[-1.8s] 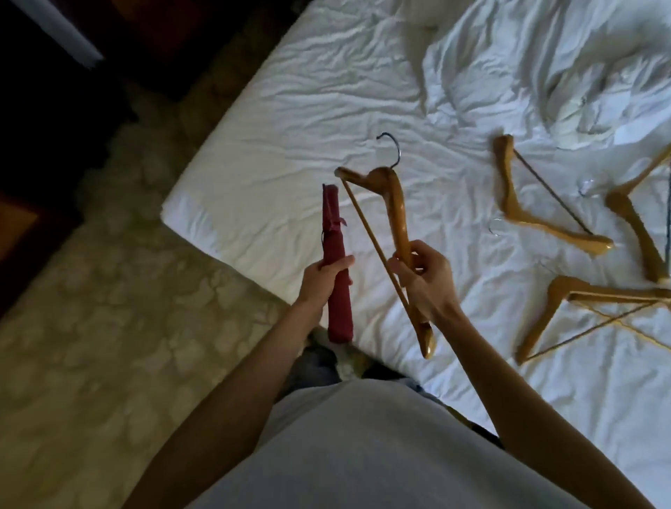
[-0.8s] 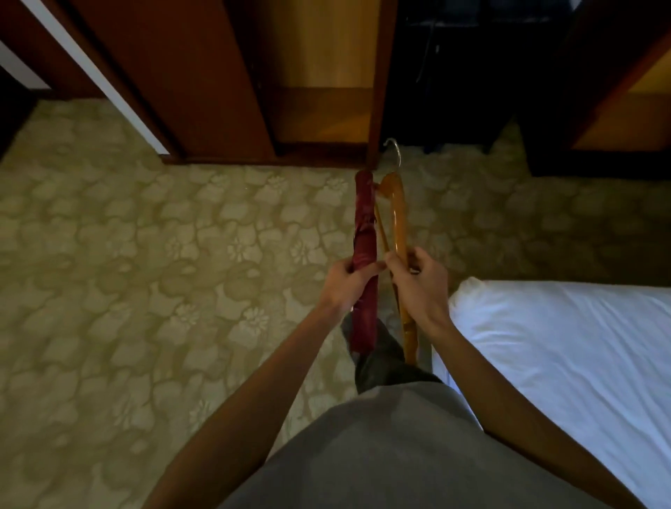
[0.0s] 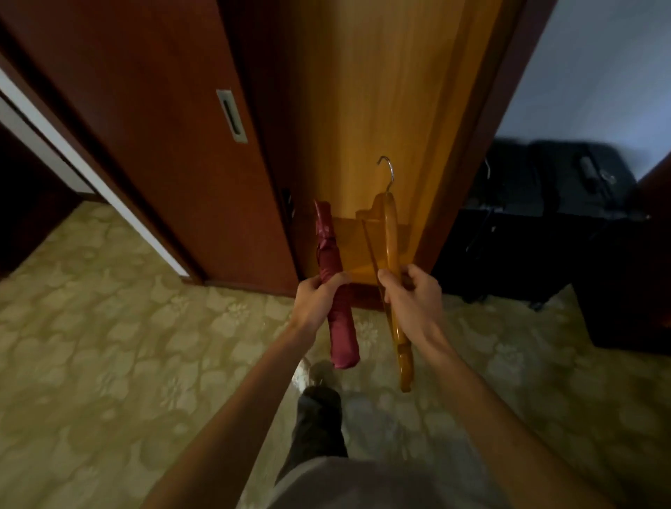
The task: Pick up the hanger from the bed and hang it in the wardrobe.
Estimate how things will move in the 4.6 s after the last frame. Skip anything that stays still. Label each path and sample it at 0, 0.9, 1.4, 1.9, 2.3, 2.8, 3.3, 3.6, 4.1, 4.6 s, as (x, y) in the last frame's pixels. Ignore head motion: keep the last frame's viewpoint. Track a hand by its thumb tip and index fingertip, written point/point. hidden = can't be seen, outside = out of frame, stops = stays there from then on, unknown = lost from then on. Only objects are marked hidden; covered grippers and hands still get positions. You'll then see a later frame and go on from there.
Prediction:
red padded satin hanger: (331, 273) outside outside outside outside outside hidden hidden hidden hidden
slim wooden hanger: (391, 244) outside outside outside outside outside hidden hidden hidden hidden
left hand: (350, 276)/(349, 285) outside outside outside outside (389, 8)/(389, 11) (345, 200)/(343, 201) (329, 236)/(326, 239) (329, 319)/(323, 319) (341, 372)/(335, 369)
right hand: (383, 270)/(381, 279) outside outside outside outside outside (369, 214)/(364, 219) (343, 284)/(337, 293) (270, 372)/(266, 368) (258, 500)/(260, 489)

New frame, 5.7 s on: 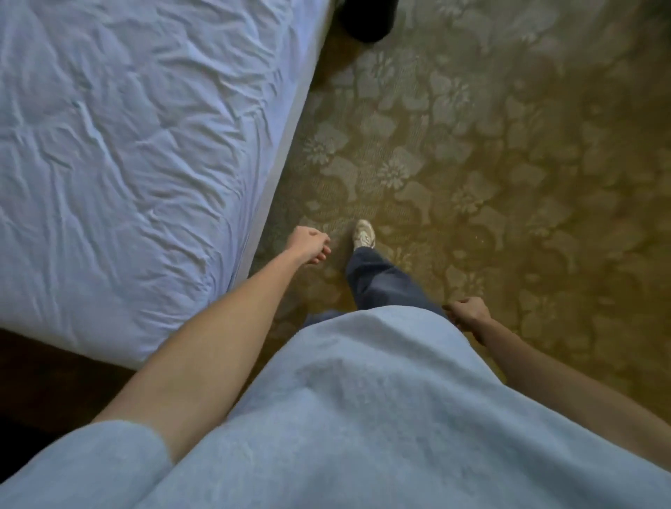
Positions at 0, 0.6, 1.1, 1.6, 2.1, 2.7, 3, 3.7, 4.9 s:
slim wooden hanger: hidden outside outside outside outside outside outside outside (399, 276)
slim wooden hanger: hidden hidden outside outside outside outside outside outside (348, 265)
left hand: (324, 239)/(328, 245) (267, 152)/(271, 149) outside outside outside outside outside outside (390, 254)/(398, 232)
right hand: (449, 308)/(447, 319) (354, 19)/(350, 31) outside outside outside outside outside outside (379, 243)/(374, 236)

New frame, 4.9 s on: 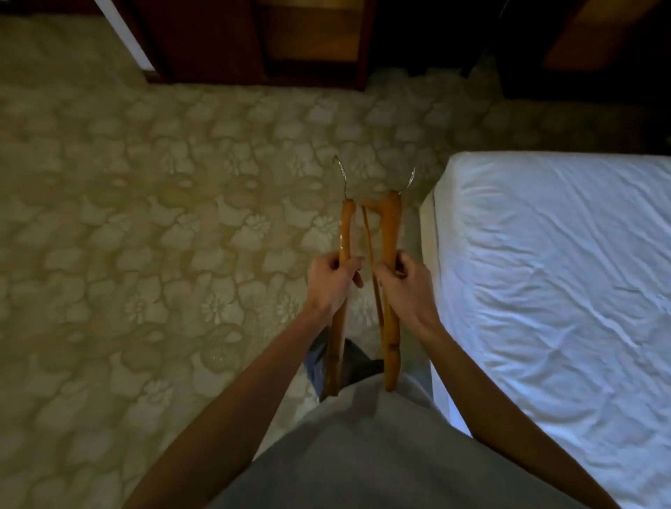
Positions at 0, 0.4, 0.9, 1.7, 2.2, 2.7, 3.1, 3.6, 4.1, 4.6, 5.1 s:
slim wooden hanger: (345, 247) (252, 86) outside outside outside outside outside outside outside outside hidden
slim wooden hanger: (388, 241) (286, 81) outside outside outside outside outside outside outside outside hidden
left hand: (360, 258)/(360, 276) (268, 100)/(271, 115) outside outside outside outside outside outside outside outside outside
right hand: (374, 262)/(377, 269) (269, 95)/(276, 113) outside outside outside outside outside outside outside outside outside

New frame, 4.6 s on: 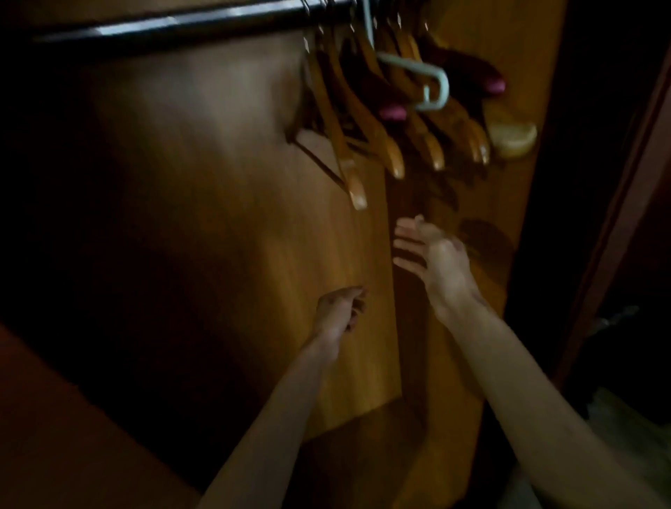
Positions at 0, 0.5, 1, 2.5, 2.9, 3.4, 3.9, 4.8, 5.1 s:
left hand: (356, 288)/(366, 296) outside outside unknown
right hand: (418, 224)/(398, 222) outside outside unknown

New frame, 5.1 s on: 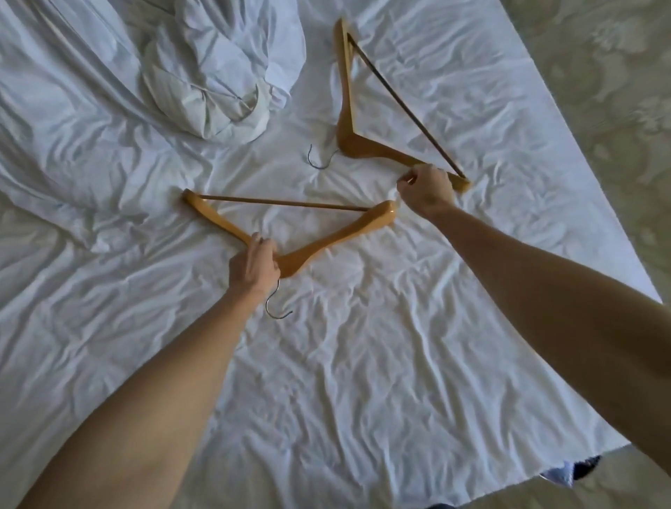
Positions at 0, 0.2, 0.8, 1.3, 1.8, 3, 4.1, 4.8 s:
broad-shouldered wooden hanger: (285, 252) (285, 252) (285, 284) (243, 425) outside hidden hidden hidden
broad-shouldered wooden hanger: (365, 131) (365, 131) (384, 159) (425, 304) outside hidden hidden hidden
left hand: (269, 262)/(271, 255) (258, 265)/(274, 249) (272, 297)/(277, 287) (278, 423)/(263, 426) outside outside unknown
right hand: (405, 183)/(401, 185) (409, 172)/(410, 148) (421, 194)/(429, 196) (419, 333)/(426, 342) outside unknown

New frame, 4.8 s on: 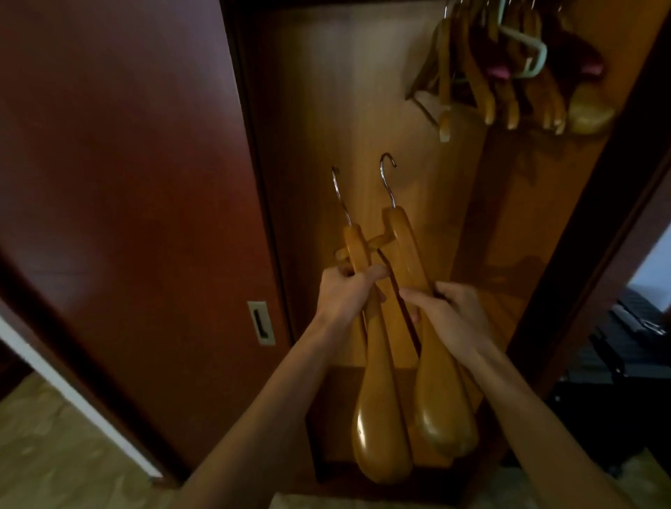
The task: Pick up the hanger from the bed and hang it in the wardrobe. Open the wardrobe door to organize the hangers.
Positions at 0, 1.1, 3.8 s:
broad-shouldered wooden hanger: (367, 289) (380, 62) (257, 134)
broad-shouldered wooden hanger: (412, 273) (396, 45) (408, 130)
dark red sliding wardrobe door: (147, 231) (147, 231) (116, 227)
left hand: (387, 267)/(390, 276) (395, 16)/(396, 42) (255, 310)/(255, 312)
right hand: (401, 285)/(410, 314) (393, 50)/(386, 63) (265, 322)/(284, 339)

